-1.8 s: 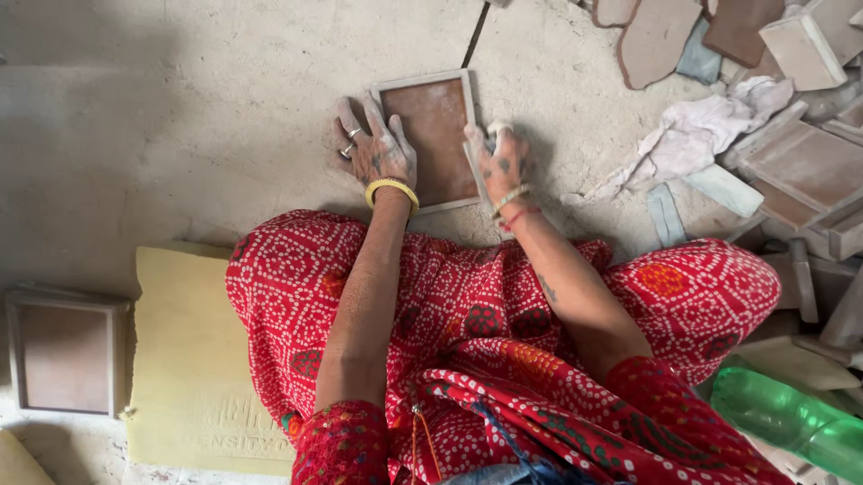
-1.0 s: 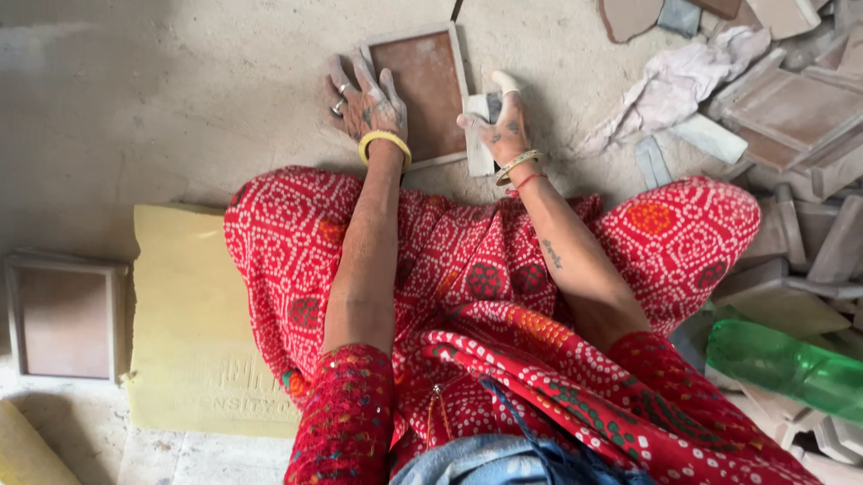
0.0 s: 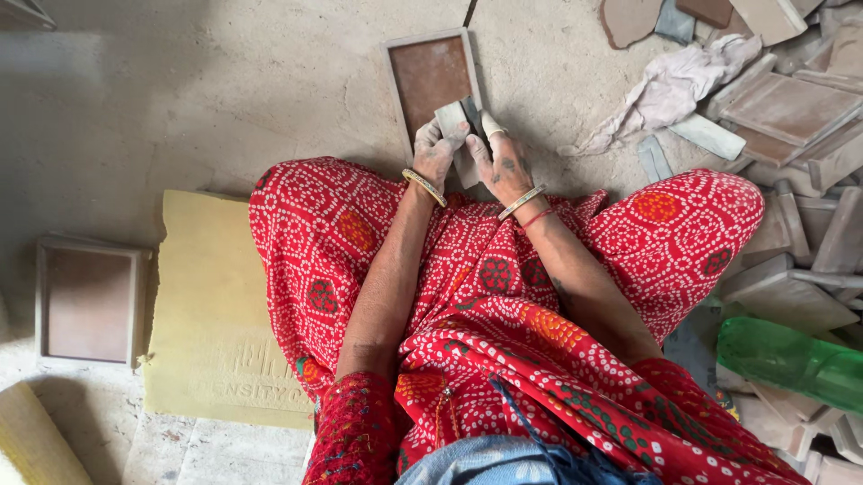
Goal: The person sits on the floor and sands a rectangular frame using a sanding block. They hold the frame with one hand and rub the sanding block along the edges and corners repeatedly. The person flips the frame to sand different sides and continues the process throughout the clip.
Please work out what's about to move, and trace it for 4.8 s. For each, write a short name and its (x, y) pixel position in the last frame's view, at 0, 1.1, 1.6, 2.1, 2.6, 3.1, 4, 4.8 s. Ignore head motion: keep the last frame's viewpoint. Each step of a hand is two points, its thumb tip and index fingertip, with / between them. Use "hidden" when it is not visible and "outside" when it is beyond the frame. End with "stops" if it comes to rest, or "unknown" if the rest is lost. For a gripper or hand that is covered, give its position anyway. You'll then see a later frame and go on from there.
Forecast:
gray sandpaper sanding block: (462, 137) (463, 138) (457, 137) (461, 146) (471, 155) (476, 148) (479, 128) (478, 129)
left hand: (469, 118)/(474, 112) (470, 124)/(463, 117) (451, 122)/(464, 110) (456, 109)/(462, 110) (473, 126)/(474, 125) (479, 118)/(476, 118) (391, 84)/(368, 71) (397, 79)/(372, 66)
right hand: (471, 139)/(483, 113) (484, 144)/(488, 121) (475, 154)/(470, 130) (451, 167)/(467, 132) (475, 164)/(478, 163) (478, 153)/(475, 152) (476, 151)/(480, 127) (472, 137)/(492, 100)

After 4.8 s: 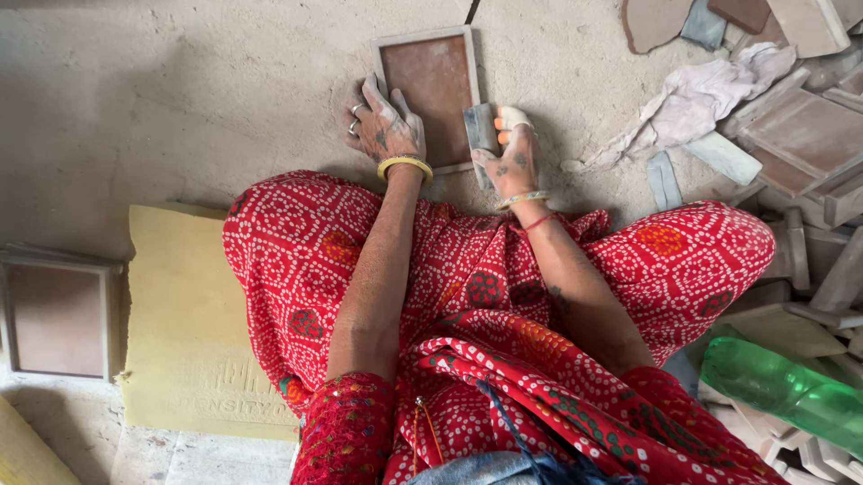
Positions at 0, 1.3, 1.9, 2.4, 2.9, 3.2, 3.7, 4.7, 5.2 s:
gray sandpaper sanding block: (483, 143) (489, 71) (469, 4) (480, 53) (493, 154) (489, 131) (470, 63) (501, 186) (513, 168)
left hand: (395, 90)/(367, 73) (399, 87)/(371, 66) (402, 96)/(369, 64) (393, 77)/(365, 64) (377, 82)/(364, 68) (385, 89)/(356, 72) (391, 100)/(357, 78) (378, 59)/(330, 36) (387, 130)/(334, 105)
right hand: (476, 152)/(501, 112) (475, 62)/(495, 44) outside (456, 43)/(491, 20) (479, 146)/(501, 129) (473, 125)/(491, 115) (460, 68)/(487, 40) (483, 180)/(505, 156) (500, 161)/(505, 157)

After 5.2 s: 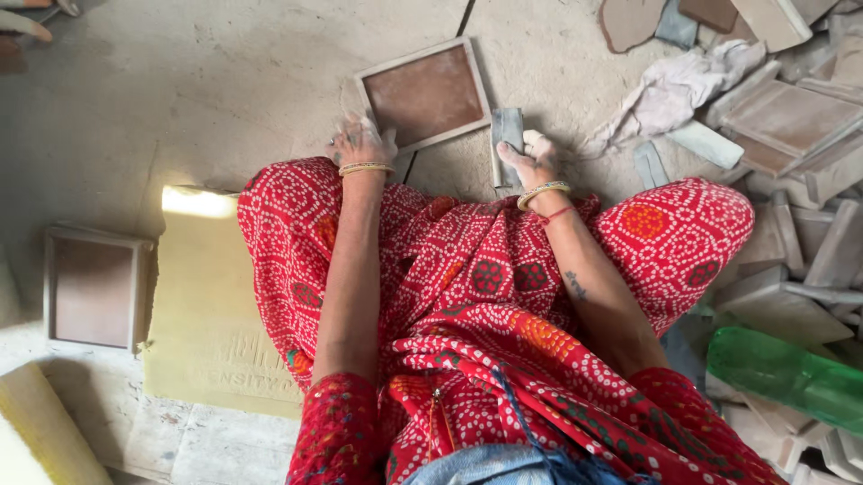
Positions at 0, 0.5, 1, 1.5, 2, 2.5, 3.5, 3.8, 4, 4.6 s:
gray sandpaper sanding block: (508, 148) (490, 95) (481, 66) (472, 25) (472, 27) (501, 115) (511, 152) (511, 149) (514, 142) (480, 109)
left hand: (392, 113)/(345, 94) (393, 61)/(345, 58) (390, 62)/(342, 59) (393, 59)/(345, 59) (389, 59)/(348, 59) (382, 55)/(351, 47) (381, 71)/(346, 62) (393, 118)/(376, 106) (405, 106)/(356, 69) (398, 65)/(370, 59)
right hand: (496, 141)/(501, 139) (470, 80)/(486, 70) (468, 52)/(500, 42) (458, 24)/(482, 12) (452, 18)/(475, 7) (485, 111)/(503, 99) (494, 152)/(510, 140) (497, 151)/(507, 143) (499, 140)/(509, 131) (466, 106)/(482, 102)

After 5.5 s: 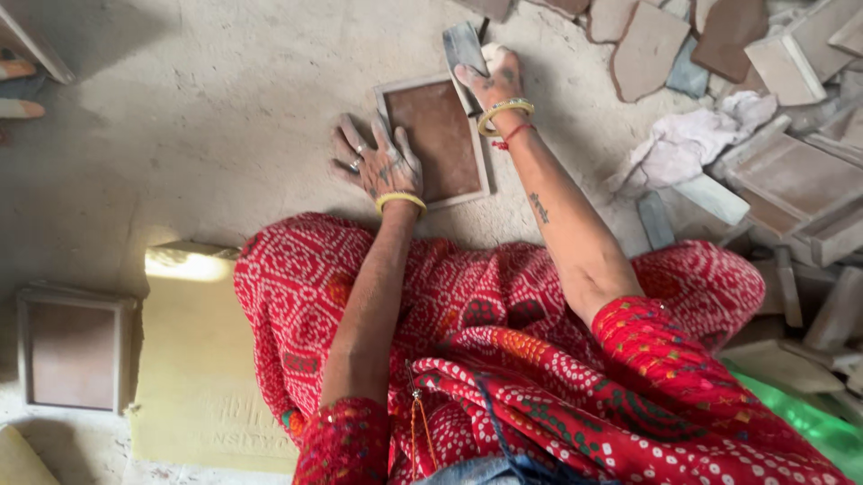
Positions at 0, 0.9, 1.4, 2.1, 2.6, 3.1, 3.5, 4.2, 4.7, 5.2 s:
brown rectangular frame with gray rim: (433, 140) (431, 140) (430, 140) (428, 139) (431, 140) (432, 137) (424, 141) (435, 150) (440, 172) (456, 175)
gray sandpaper sanding block: (467, 62) (476, 82) (474, 84) (494, 167) (473, 64) (472, 77) (497, 210) (508, 199) (501, 197) (487, 153)
left hand: (401, 126)/(377, 117) (398, 124)/(371, 110) (399, 125)/(372, 114) (397, 125)/(369, 114) (400, 124)/(370, 111) (398, 118)/(366, 108) (375, 112)/(352, 107) (403, 148)/(371, 126) (426, 149)/(395, 103) (461, 163)/(429, 105)
right hand: (448, 58)/(483, 40) (456, 70)/(478, 67) (455, 73)/(498, 61) (478, 163)/(500, 154) (454, 65)/(496, 46) (454, 77)/(497, 54) (485, 201)/(508, 179) (492, 197)/(519, 181) (490, 192)/(511, 175) (482, 162)/(505, 137)

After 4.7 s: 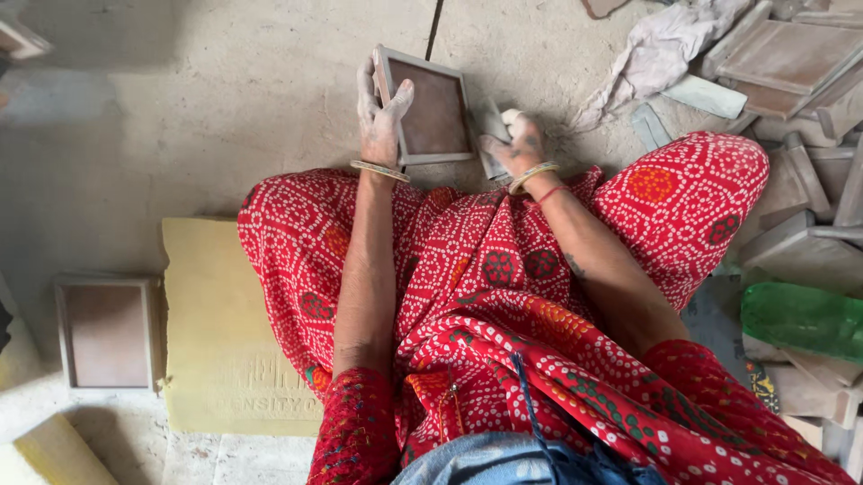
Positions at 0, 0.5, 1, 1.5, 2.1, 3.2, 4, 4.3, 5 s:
brown rectangular frame with gray rim: (426, 110) (439, 105) (443, 102) (436, 104) (438, 103) (440, 102) (424, 104) (435, 95) (430, 108)
gray sandpaper sanding block: (494, 139) (473, 98) (475, 97) (511, 103) (488, 100) (497, 103) (504, 87) (512, 95) (503, 93)
left hand: (407, 85)/(373, 52) (442, 91)/(402, 38) (445, 90)/(403, 37) (432, 89)/(394, 41) (450, 80)/(406, 32) (441, 92)/(401, 50) (413, 97)/(375, 49) (427, 84)/(395, 40) (416, 103)/(394, 55)
right hand: (481, 134)/(500, 117) (469, 107)/(487, 80) (464, 102)/(483, 69) (492, 98)/(507, 83) (478, 123)/(489, 90) (481, 132)/(487, 113) (478, 119)/(491, 109) (485, 121)/(496, 108) (472, 114)/(491, 110)

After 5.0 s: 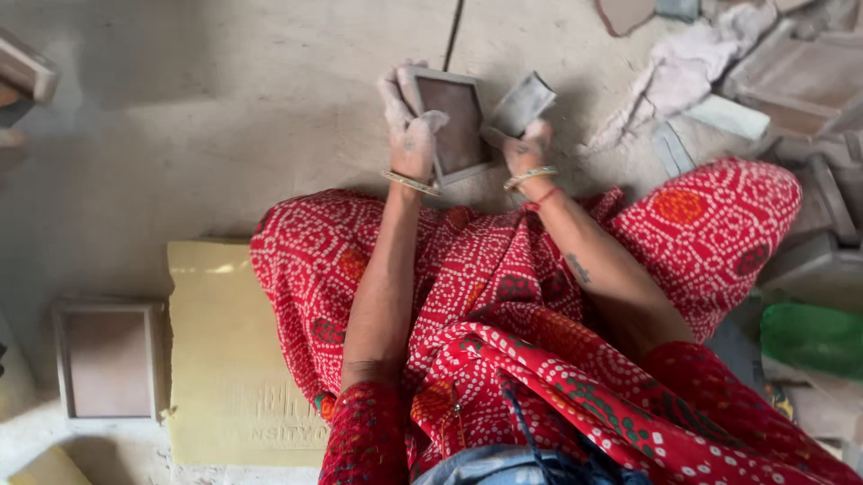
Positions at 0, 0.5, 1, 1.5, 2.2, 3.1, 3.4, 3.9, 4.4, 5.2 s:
gray sandpaper sanding block: (520, 108) (512, 79) (510, 85) (427, 81) (491, 89) (507, 89) (501, 79) (500, 87) (492, 64) (510, 105)
left hand: (436, 120)/(413, 70) (440, 121)/(413, 62) (439, 112)/(409, 59) (448, 99)/(430, 105) (431, 113)/(403, 44) (443, 110)/(423, 66) (449, 106)/(432, 64) stops
right hand: (488, 129)/(507, 125) (478, 102)/(487, 94) (478, 106)/(482, 91) (445, 125)/(443, 95) (480, 111)/(491, 84) (480, 107)/(485, 103) (468, 91)/(470, 91) (476, 110)/(481, 96) (468, 83)/(474, 72) (479, 107)/(471, 108)

